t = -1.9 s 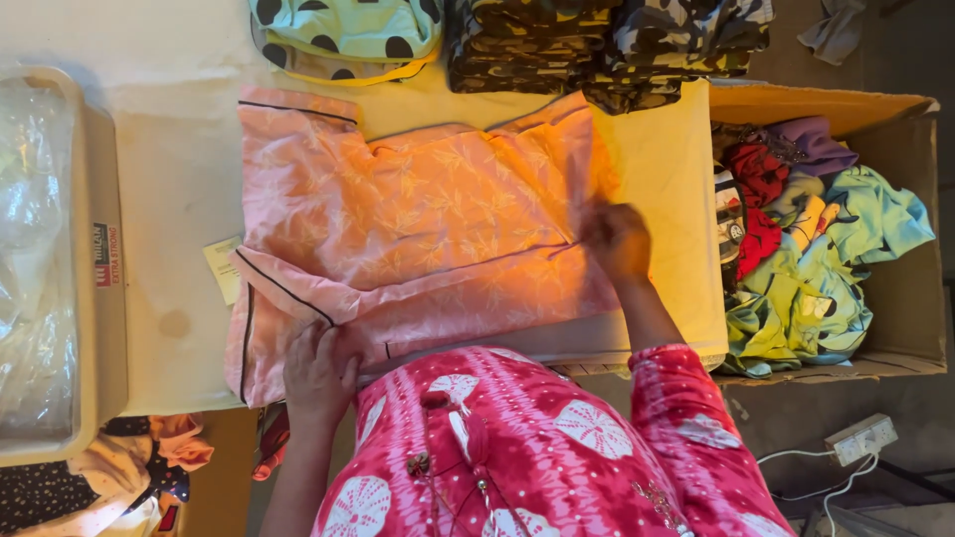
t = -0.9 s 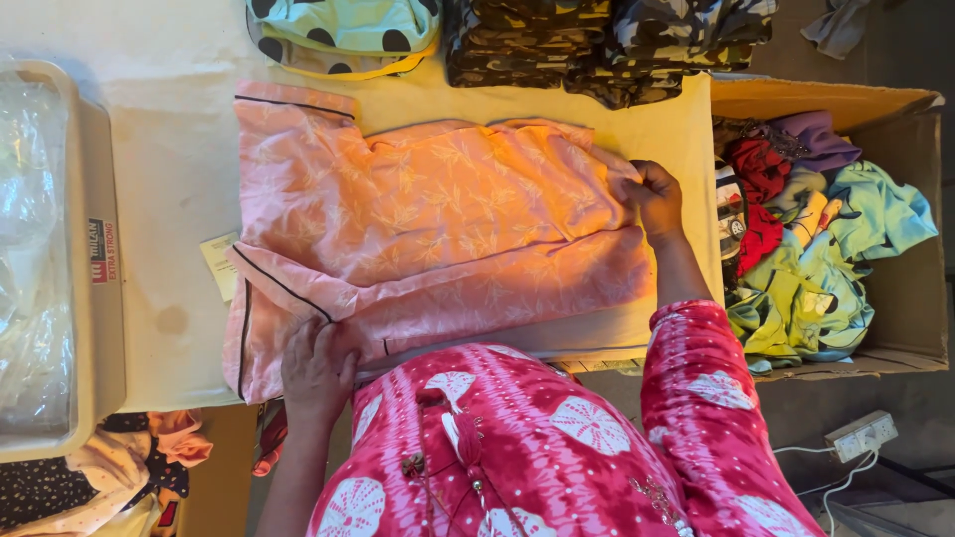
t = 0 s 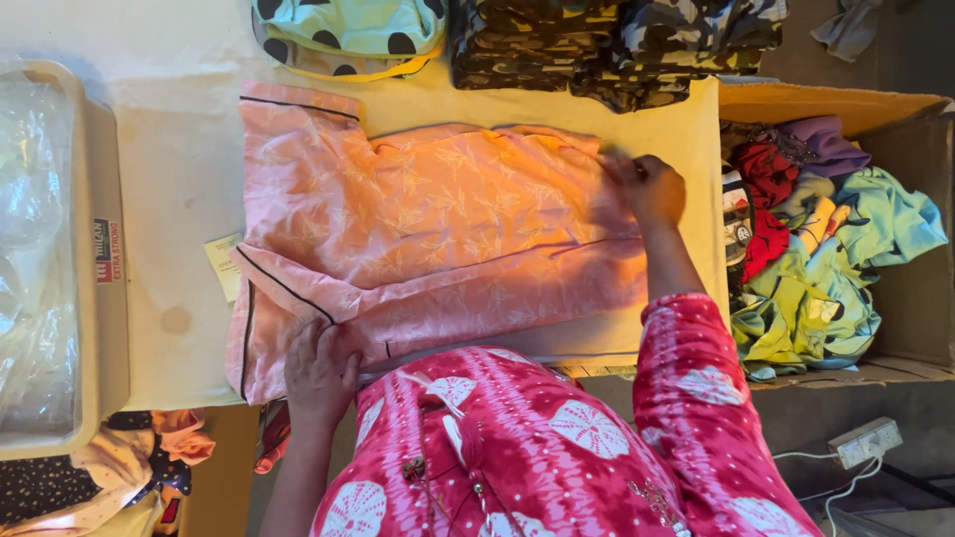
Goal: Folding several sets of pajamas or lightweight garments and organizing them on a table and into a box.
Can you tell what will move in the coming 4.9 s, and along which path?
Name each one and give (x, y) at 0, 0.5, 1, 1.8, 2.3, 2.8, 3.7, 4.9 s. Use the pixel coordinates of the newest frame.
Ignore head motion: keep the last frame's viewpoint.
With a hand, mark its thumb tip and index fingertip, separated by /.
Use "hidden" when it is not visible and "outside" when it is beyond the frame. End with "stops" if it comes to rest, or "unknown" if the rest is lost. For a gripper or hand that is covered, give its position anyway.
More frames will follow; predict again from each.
pink pajama shirt with black piping: (433, 239) (432, 233) (434, 233) (434, 240) (431, 241) (431, 233) (454, 249) (427, 234)
left hand: (358, 355)/(333, 326) (357, 358)/(331, 329) (357, 353)/(334, 326) (356, 355)/(331, 327) (342, 333)/(325, 321) (318, 275)/(310, 267) (348, 354)/(333, 341) (301, 304)/(278, 279)
right hand: (621, 160)/(634, 167) (630, 108)/(633, 100) (550, 228)/(547, 195) (642, 220)/(656, 218) (612, 258)/(614, 236) (627, 241)/(630, 231) (499, 272)/(501, 261) (370, 234)/(357, 223)

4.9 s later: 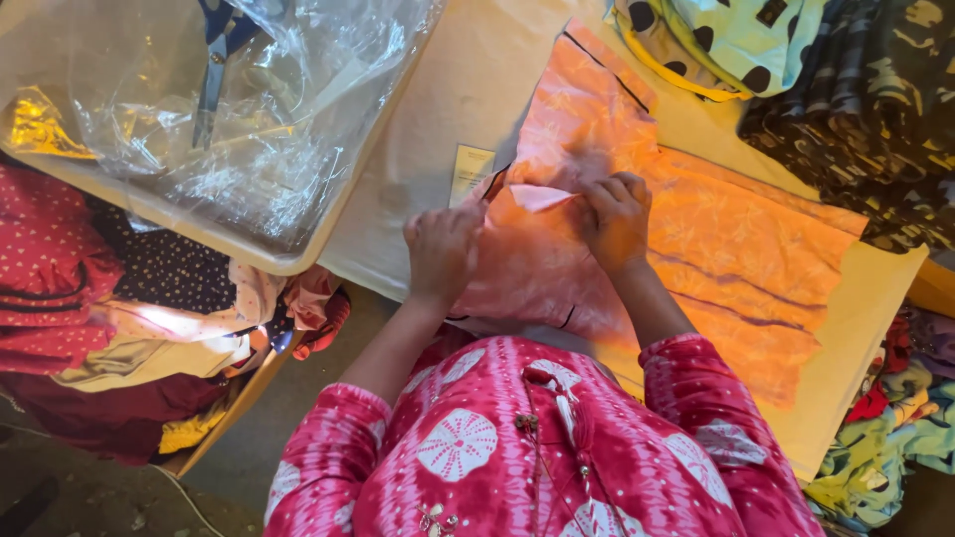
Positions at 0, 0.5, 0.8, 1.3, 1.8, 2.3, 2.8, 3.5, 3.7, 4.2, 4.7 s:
pink pajama shirt with black piping: (642, 239) (630, 236) (618, 234) (613, 241) (611, 237) (639, 223) (576, 271) (569, 276) (564, 273) (580, 276) (586, 271)
left hand: (475, 227)/(476, 195) (462, 253)/(472, 241) (466, 205)/(456, 181) (469, 144)/(458, 139) (545, 80)/(512, 62) (552, 62)/(574, 49) (429, 245)/(427, 252) (421, 278)/(431, 282) (464, 276)/(466, 267) (466, 192)/(449, 181) (430, 139)/(425, 156)
right hand: (577, 205)/(576, 189) (525, 305)/(512, 286) (568, 306)/(566, 287) (654, 314)/(664, 288) (792, 242)/(788, 219) (832, 245)/(839, 236) (765, 362)/(756, 348) (786, 332)/(789, 329) (773, 298)/(777, 306) (803, 303)/(798, 314) (812, 309)/(807, 312)

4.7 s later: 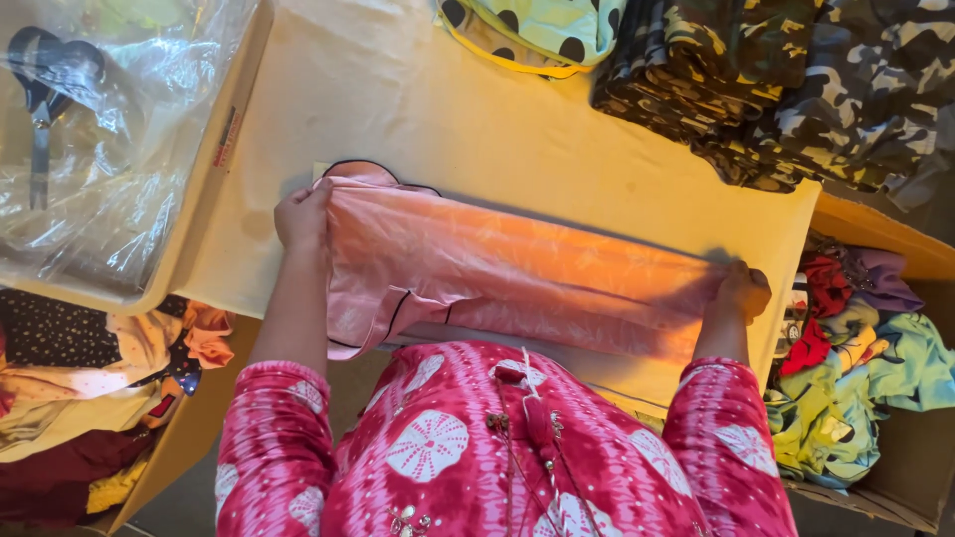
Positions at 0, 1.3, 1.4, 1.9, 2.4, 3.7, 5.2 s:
pink pajama shirt with black piping: (510, 272) (473, 260) (473, 259) (491, 259) (488, 258) (479, 266) (510, 267)
left hand: (327, 179)/(329, 196) (431, 263)/(428, 249) (447, 275)/(444, 252) (451, 273)/(449, 268) (562, 319)/(577, 295) (564, 304)/(570, 288) (383, 313)/(391, 300)
right hand: (738, 261)/(737, 264) (706, 288)/(709, 295) (693, 301)/(695, 309) (692, 320)/(696, 310) (710, 252)/(715, 259) (648, 270)/(654, 259) (443, 297)/(441, 279)

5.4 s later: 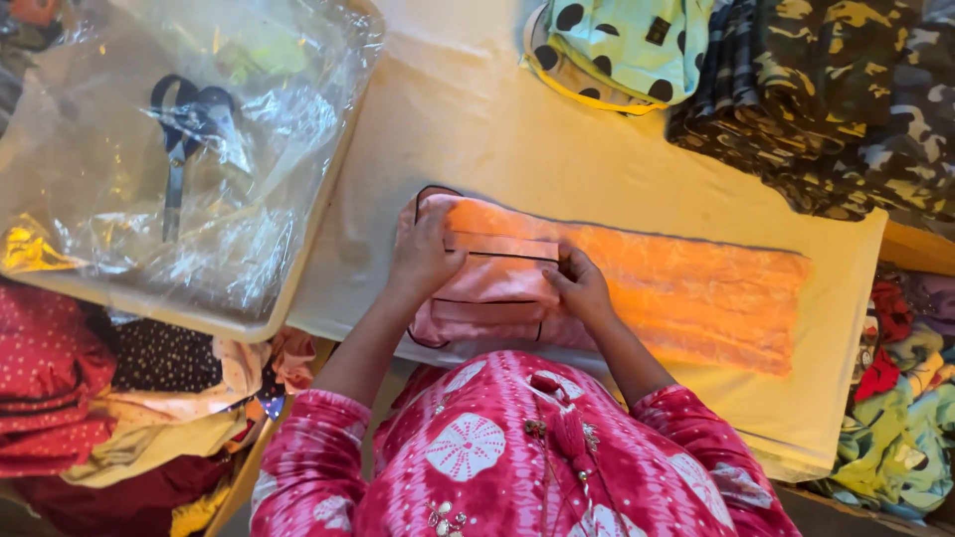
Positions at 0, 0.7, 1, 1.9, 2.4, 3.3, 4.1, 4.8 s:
pink pajama shirt with black piping: (604, 283) (569, 282) (561, 288) (578, 296) (595, 289) (522, 301) (519, 291) (523, 291)
left hand: (462, 247)/(454, 205) (517, 321)/(524, 276) (544, 315)/(543, 284) (568, 322)/(562, 313) (573, 326)/(571, 315) (558, 262)/(581, 267) (535, 251)/(567, 263) (554, 255)/(587, 265)
right hand: (544, 270)/(546, 258) (577, 296)/(588, 282) (729, 339)/(736, 328) (744, 334)/(785, 329) (736, 319)/(768, 330) (605, 327)/(632, 291) (590, 301)/(589, 286) (582, 293)/(577, 274)

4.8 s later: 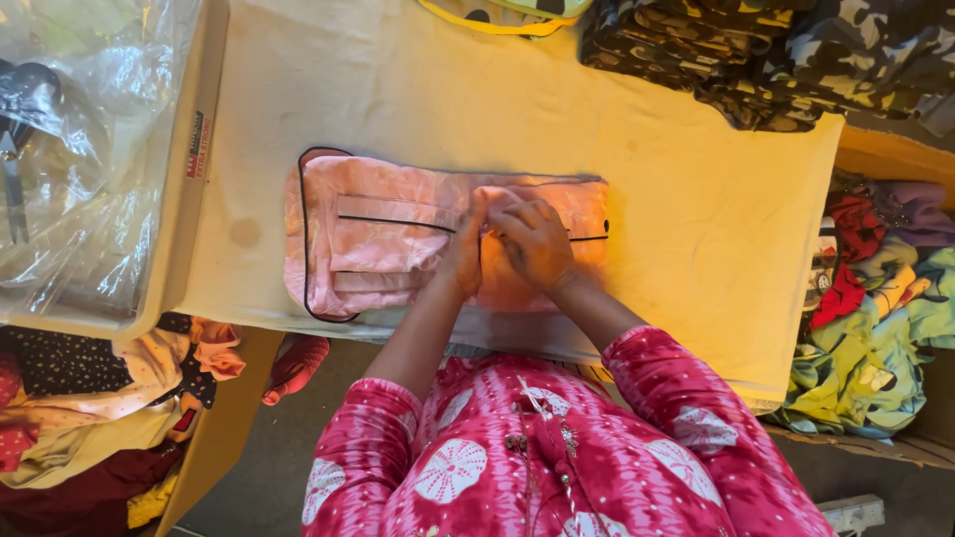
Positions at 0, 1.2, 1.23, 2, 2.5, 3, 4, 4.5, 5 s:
pink pajama shirt with black piping: (445, 242) (446, 242) (447, 240) (499, 231) (453, 231) (453, 230) (466, 224) (460, 220) (483, 233)
left hand: (475, 198)/(515, 205) (532, 253)/(495, 194) (532, 254)/(494, 195) (527, 264)/(523, 230) (410, 233)/(406, 209) (454, 275)/(427, 233) (419, 188)/(426, 177) (414, 217)/(400, 187) (505, 260)/(509, 226)
right hand: (504, 237)/(495, 216) (563, 231)/(594, 194) (568, 233)/(603, 201) (603, 222)/(598, 199) (456, 240)/(470, 198) (490, 225)/(533, 185) (511, 200)/(501, 187) (513, 233)/(536, 195) (568, 170)/(573, 181)

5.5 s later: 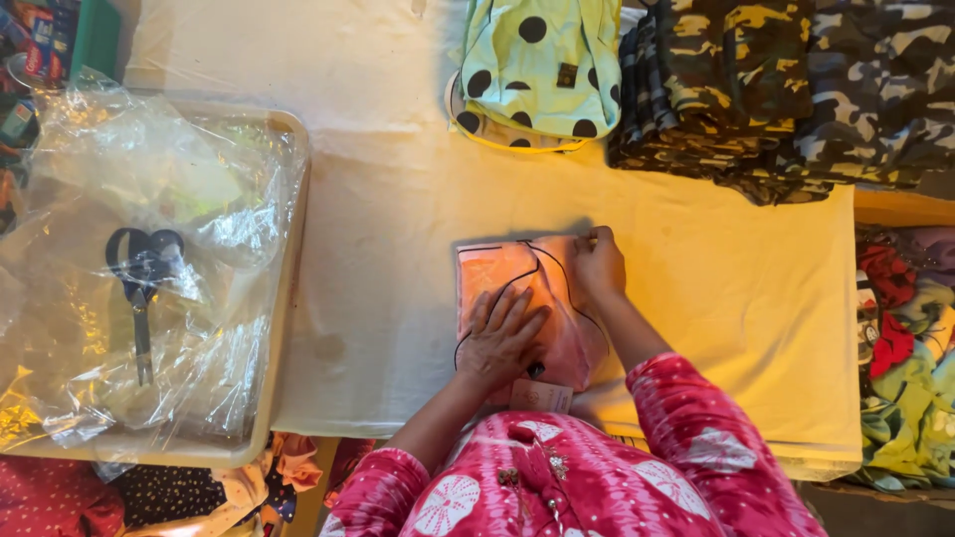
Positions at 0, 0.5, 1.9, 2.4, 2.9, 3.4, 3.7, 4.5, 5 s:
pink pajama shirt with black piping: (530, 310) (519, 313) (518, 30) (526, 63) stops
green floral pajama shirt: (907, 418) (907, 418) (907, 418) (907, 418) (907, 418) (907, 418) outside (693, 347) (672, 349)
left hand: (543, 347)/(543, 309) (488, 322)/(464, 309) (463, 55)/(431, 5) (454, 295)/(435, 262) (485, 373)/(461, 337) (481, 383)/(455, 352) (496, 382)/(470, 349) (506, 376)/(484, 344) (477, 308)/(480, 294)
right hand: (576, 240)/(585, 241) (553, 267)/(568, 272) (579, 20)/outside (637, 294)/(636, 255) (833, 385)/(844, 381) (848, 416)/(870, 424) (893, 351)/(903, 336) (621, 373)/(627, 332) (594, 376)/(595, 360)

